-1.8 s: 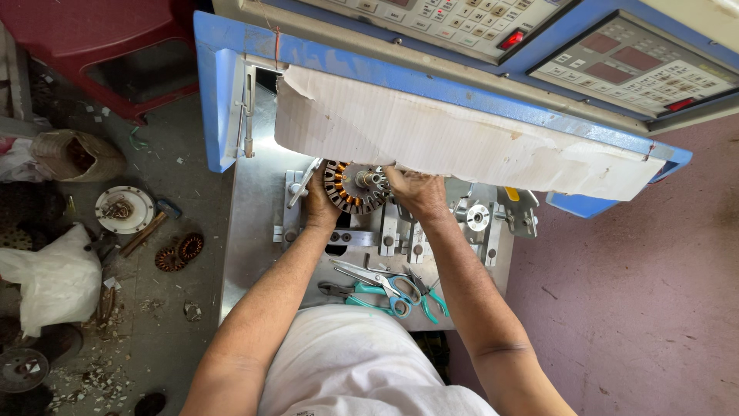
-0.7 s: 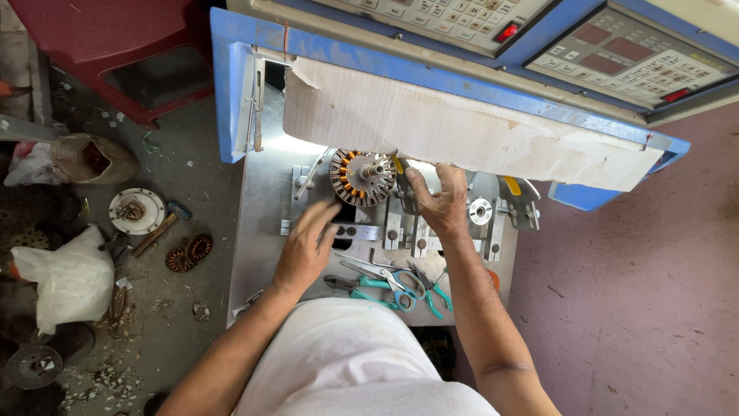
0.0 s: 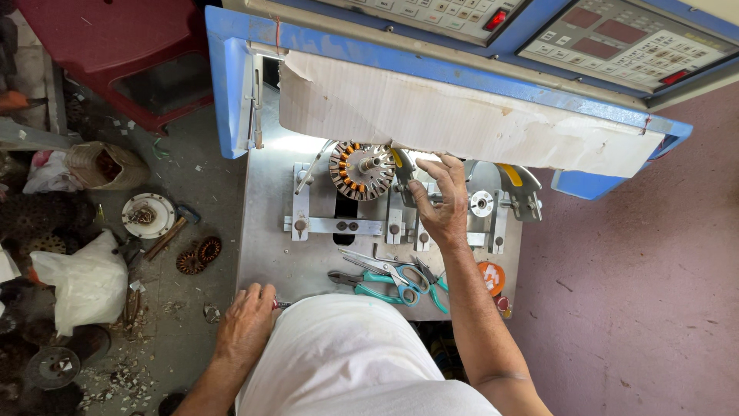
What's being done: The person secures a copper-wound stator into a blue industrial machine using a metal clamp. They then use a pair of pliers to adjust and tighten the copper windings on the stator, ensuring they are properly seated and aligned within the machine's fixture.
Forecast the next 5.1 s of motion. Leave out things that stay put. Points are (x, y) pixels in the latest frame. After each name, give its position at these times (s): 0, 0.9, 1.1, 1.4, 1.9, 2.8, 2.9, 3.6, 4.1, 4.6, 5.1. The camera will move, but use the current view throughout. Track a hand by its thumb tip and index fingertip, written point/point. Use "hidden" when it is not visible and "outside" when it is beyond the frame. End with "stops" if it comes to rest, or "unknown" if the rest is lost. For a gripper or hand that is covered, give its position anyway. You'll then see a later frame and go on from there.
left hand: (279, 313)/(269, 303) (309, 255)/(298, 243) (318, 240)/(308, 228) (317, 238)/(311, 226) (316, 247)/(314, 230) (313, 245)/(312, 234) stops

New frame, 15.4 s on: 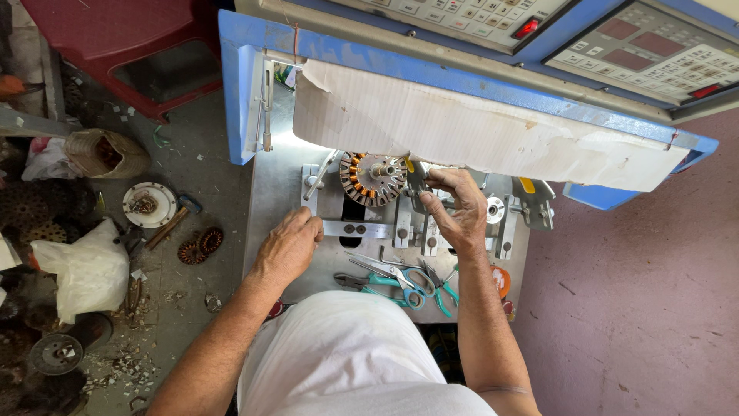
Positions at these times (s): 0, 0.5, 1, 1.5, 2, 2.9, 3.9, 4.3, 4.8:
copper-wound stator: (372, 177) (372, 177) (372, 177) (372, 177) (372, 177) (372, 177) (359, 189) stops
left hand: (317, 243)/(316, 238) (317, 254)/(314, 247) (273, 307)/(271, 302) (274, 309)/(274, 299) (276, 310)/(273, 297) (316, 270)/(307, 265) (334, 178)/(349, 161) (337, 181)/(351, 169) (340, 191)/(346, 171)
right hand: (421, 195)/(431, 174) (422, 196)/(432, 176) (420, 198)/(429, 177) (420, 198)/(429, 176) (420, 197)/(428, 177) (408, 179)/(418, 168) (371, 158)/(376, 161) stops

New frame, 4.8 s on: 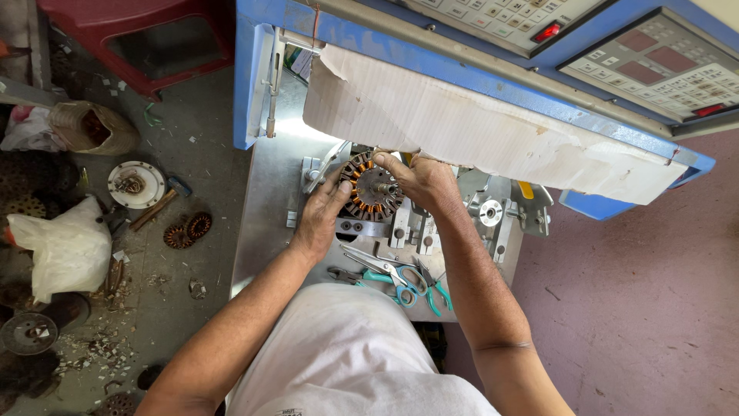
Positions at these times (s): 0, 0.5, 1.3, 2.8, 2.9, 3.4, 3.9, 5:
copper-wound stator: (371, 185) (373, 169) stops
left hand: (346, 186)/(351, 167) (272, 288)/(248, 280) (282, 309)/(264, 283) (291, 231)/(281, 227) (289, 228)/(279, 224) (326, 190)/(322, 170) (324, 176)/(331, 167) (326, 185)/(333, 170)
right hand: (378, 159)/(386, 160) (406, 184)/(408, 170) (419, 212)/(421, 198) (392, 288)/(392, 281) (394, 287)/(391, 278) (417, 190)/(419, 174) (423, 191)/(422, 180) (419, 186)/(420, 178)

